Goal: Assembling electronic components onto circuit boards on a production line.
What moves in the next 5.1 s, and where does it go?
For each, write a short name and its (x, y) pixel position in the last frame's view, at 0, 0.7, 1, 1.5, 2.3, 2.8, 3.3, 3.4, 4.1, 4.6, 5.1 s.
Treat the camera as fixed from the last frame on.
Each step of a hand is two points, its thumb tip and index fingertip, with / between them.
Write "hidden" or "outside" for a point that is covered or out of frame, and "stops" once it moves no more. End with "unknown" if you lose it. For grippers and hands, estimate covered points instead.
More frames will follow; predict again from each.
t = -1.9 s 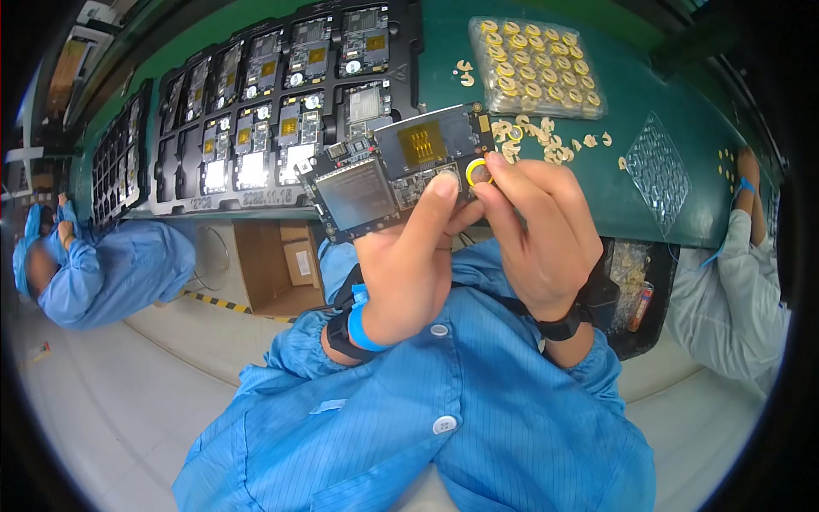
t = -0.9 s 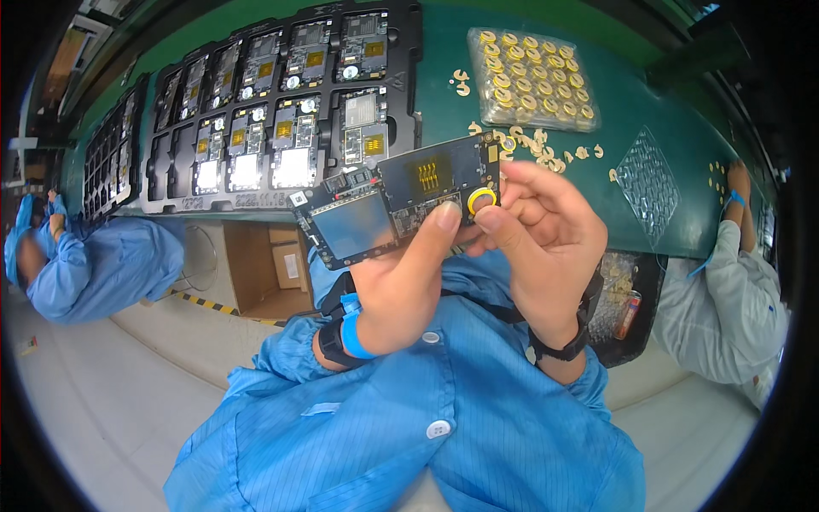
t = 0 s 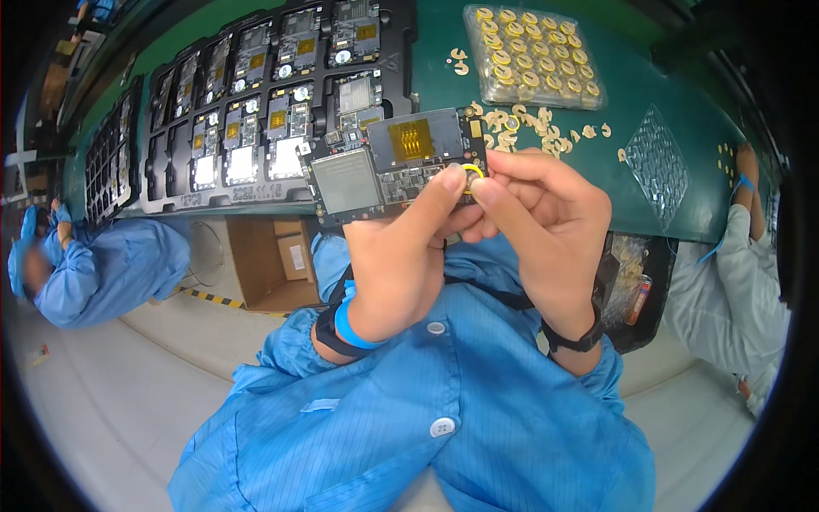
black circuit board: (394, 166) outside outside outside outside outside outside outside outside hidden hidden
black circuit board: hidden outside outside outside (439, 120) (421, 154) (426, 88) (425, 90) (459, 111) (491, 128) (469, 134)
yellow-rimmed coin cell: (470, 177) (591, 45) (618, 15) outside outside outside outside outside hidden hidden hidden
yellow-rimmed coin cell: hidden hidden hidden hidden hidden (495, 77) (482, 137) (478, 141) (475, 163) (475, 168) (472, 174)
left hand: (444, 175)/(451, 155) (489, 140)/(486, 107) (473, 197)/(485, 181) (419, 191)/(433, 178) (407, 155)/(394, 116) (400, 180)/(421, 169) (455, 152)/(455, 136) (457, 153)/(457, 137) (463, 164)/(461, 151) (476, 189)/(480, 163) (473, 193)/(470, 156)
right hand: (484, 193)/(485, 154) (560, 29)/(552, 27) outside outside (552, 89)/(552, 72) (508, 87)/(505, 74) (502, 139)/(488, 125) (499, 147)/(485, 131) (494, 173)/(487, 164) (498, 180)/(500, 171) (579, 148)/(582, 152)

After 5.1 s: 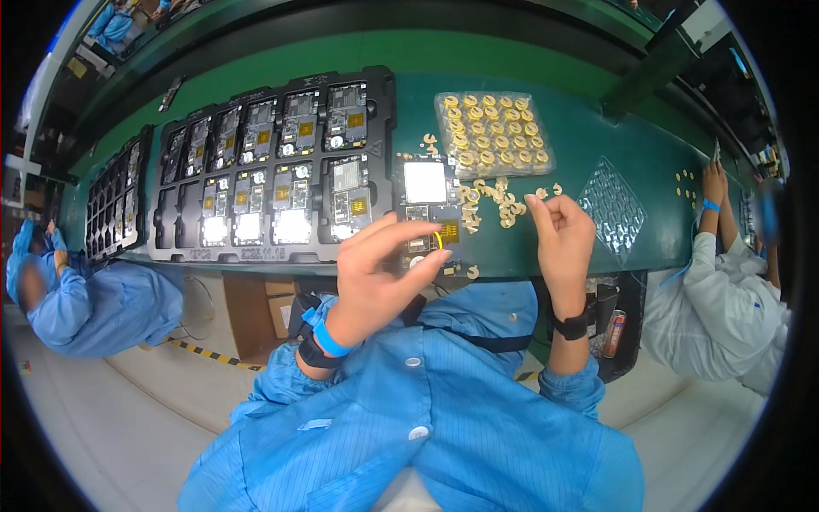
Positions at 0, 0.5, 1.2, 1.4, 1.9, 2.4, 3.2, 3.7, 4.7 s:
black circuit board: (429, 214) (432, 206) (418, 188) (419, 186) (414, 184) (413, 182) (401, 182) (398, 185) (390, 185)
yellow-rimmed coin cell: (438, 241) (441, 243) (433, 246) (430, 245) (424, 246) (423, 242) (417, 245) stops
left hand: (440, 255)/(435, 226) (441, 253)/(440, 226) (425, 255)/(423, 193) (424, 259)/(424, 195) (418, 259)/(416, 200) (412, 252)/(415, 201) (404, 251)/(399, 190) (392, 256)/(397, 195) (398, 249)/(386, 196)
right hand: (531, 208)/(535, 211) (452, 240)/(456, 239) (446, 246)/(447, 242) (446, 248)/(447, 243) (441, 249)/(441, 245) (440, 248)/(442, 246) (434, 256)/(427, 236) (432, 256)/(424, 236) (427, 259)/(425, 231)

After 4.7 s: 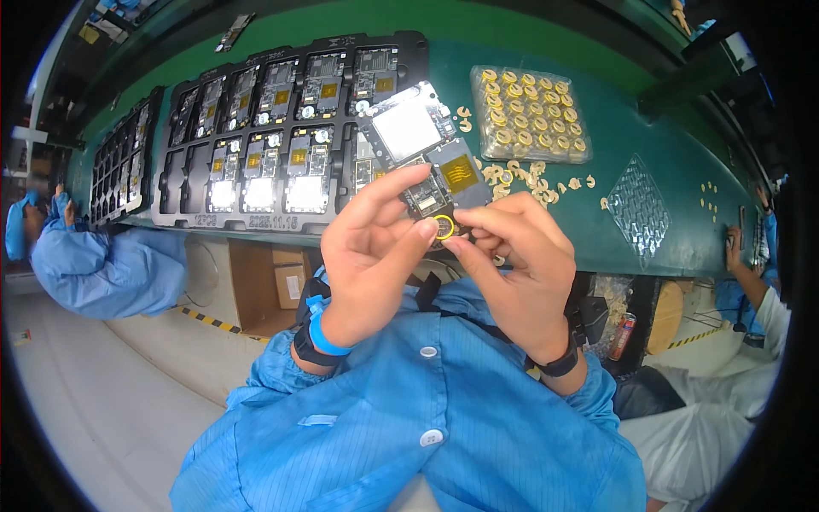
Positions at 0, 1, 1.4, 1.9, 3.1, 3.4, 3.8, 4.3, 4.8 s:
black circuit board: (424, 155) (422, 160) (421, 162) (401, 171) (385, 239) (382, 363) (366, 384) (495, 128) (595, 16)
yellow-rimmed coin cell: (443, 227) (440, 238) (444, 234) (433, 235) (417, 303) (403, 419) (385, 427) (502, 196) (595, 22)
left hand: (427, 227)/(417, 167) (422, 227)/(413, 166) (426, 233)/(413, 168) (427, 246)/(419, 171) (408, 249)/(389, 177) (414, 308)/(400, 244) (423, 315)/(391, 263) (459, 247)/(440, 154) (480, 62)/(480, 56)
right hand: (458, 241)/(460, 210) (455, 250)/(453, 226) (458, 246)/(456, 223) (456, 246)/(459, 220) (497, 246)/(488, 209) (477, 290)/(475, 255) (455, 313)/(455, 285) (536, 164)/(531, 155) (583, 39)/(591, 38)

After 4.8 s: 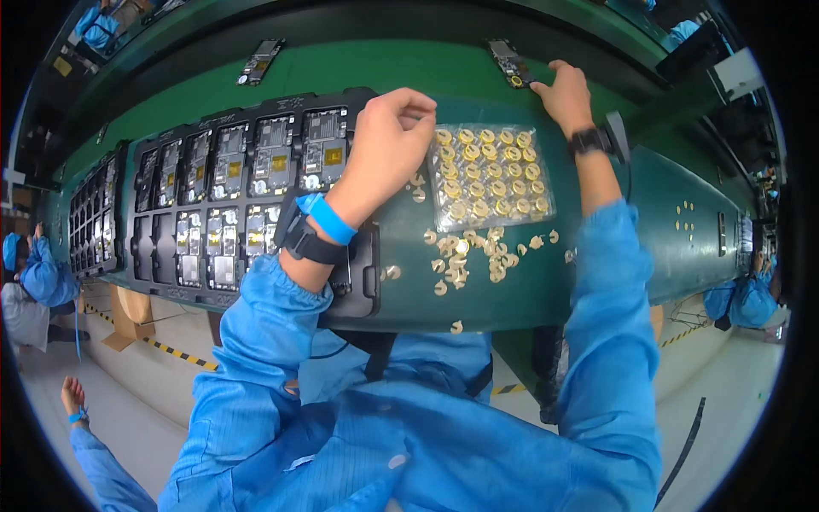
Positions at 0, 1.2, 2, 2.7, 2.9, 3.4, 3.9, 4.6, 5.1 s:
black circuit board: (261, 61) (261, 61) (261, 61) (261, 61) (261, 61) (261, 61) (261, 61) (355, 49) (466, 100)
yellow-rimmed coin cell: hidden (438, 86) (437, 111) (445, 113) (438, 113) (466, 150) (485, 118) (479, 115) (448, 148)
left hand: (430, 124)/(431, 115) (436, 92)/(442, 94) (436, 112)/(439, 109) (447, 119)/(454, 109) (436, 125)/(450, 102) (453, 161)/(475, 122) (356, 66)/(351, 53) (341, 58)/(338, 53) (422, 122)/(440, 105)
right hand: (546, 71)/(555, 69) (451, 95)/(439, 92) (448, 122)/(440, 121) (466, 114)/(467, 111) (519, 135)/(522, 136) (503, 144)/(499, 144) (492, 122)/(488, 121) (489, 122)/(484, 123) (459, 156)/(456, 156)

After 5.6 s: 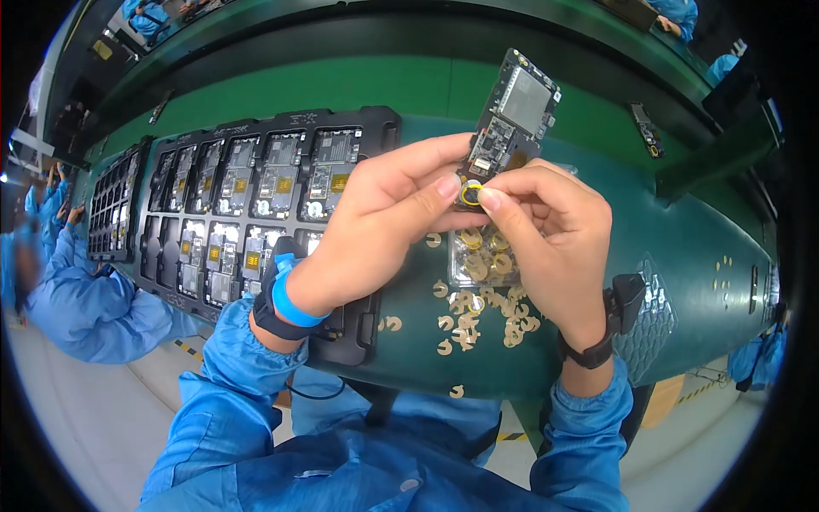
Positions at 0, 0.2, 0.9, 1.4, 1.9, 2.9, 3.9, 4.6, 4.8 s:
black circuit board: (508, 131) (511, 133) (515, 132) (512, 133) (508, 143) (484, 127) (575, 128) stops
black circuit board: hidden hidden hidden hidden hidden hidden (295, 310) (276, 322) (264, 338)
yellow-rimmed coin cell: (472, 193) (474, 194) (472, 191) (472, 190) (465, 191) (445, 178) (569, 135) stops
left hand: (459, 180)/(484, 138) (460, 188)/(485, 137) (470, 204)/(486, 133) (470, 202)/(484, 129) (459, 189)/(475, 132) (459, 170)/(481, 117) (344, 290)/(322, 235) (289, 292)/(270, 227) (323, 286)/(340, 230)
right hand: (490, 197)/(491, 192) (492, 198)/(495, 196) (491, 197)/(494, 197) (486, 203)/(495, 201) (499, 205)/(487, 190) (520, 140)/(522, 137) (476, 236)/(481, 218) (357, 270)/(367, 291) (379, 266)/(388, 280)

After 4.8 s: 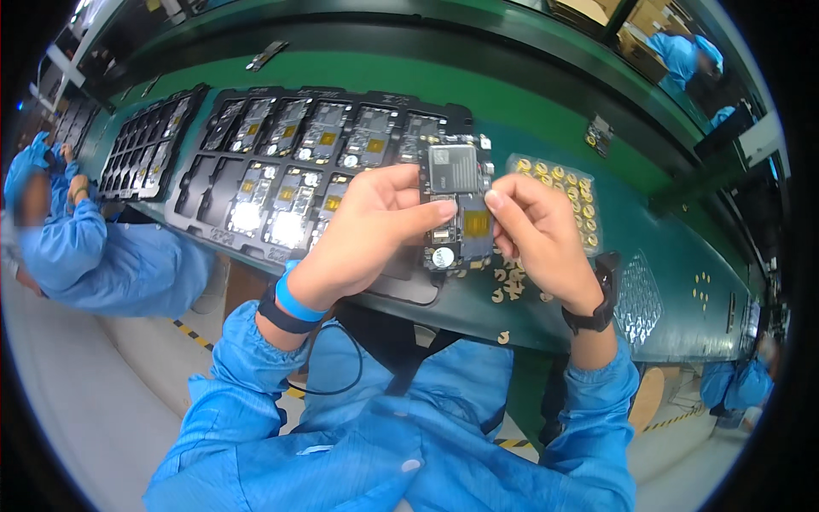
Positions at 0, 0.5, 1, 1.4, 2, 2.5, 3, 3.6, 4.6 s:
black circuit board: (457, 202) (503, 130) (506, 153) (506, 152) (509, 151) (498, 146) (497, 152) (513, 167) (533, 199)
yellow-rimmed coin cell: hidden hidden hidden hidden hidden hidden (542, 186) (524, 167) (532, 189)
left hand: (448, 205)/(453, 174) (501, 129)/(505, 103) (507, 154)/(515, 149) (504, 156)/(513, 149) (508, 155)/(516, 150) (500, 147)/(507, 142) (499, 153)/(505, 149) (520, 167)/(518, 165) (536, 201)/(539, 198)
right hand: (491, 197)/(487, 214) (537, 239)/(542, 224) (548, 249)/(552, 240) (542, 239)/(548, 231) (536, 248)/(538, 238) (547, 220)/(550, 209) (545, 192)/(545, 187) (538, 169)/(531, 164) (572, 179)/(581, 169)

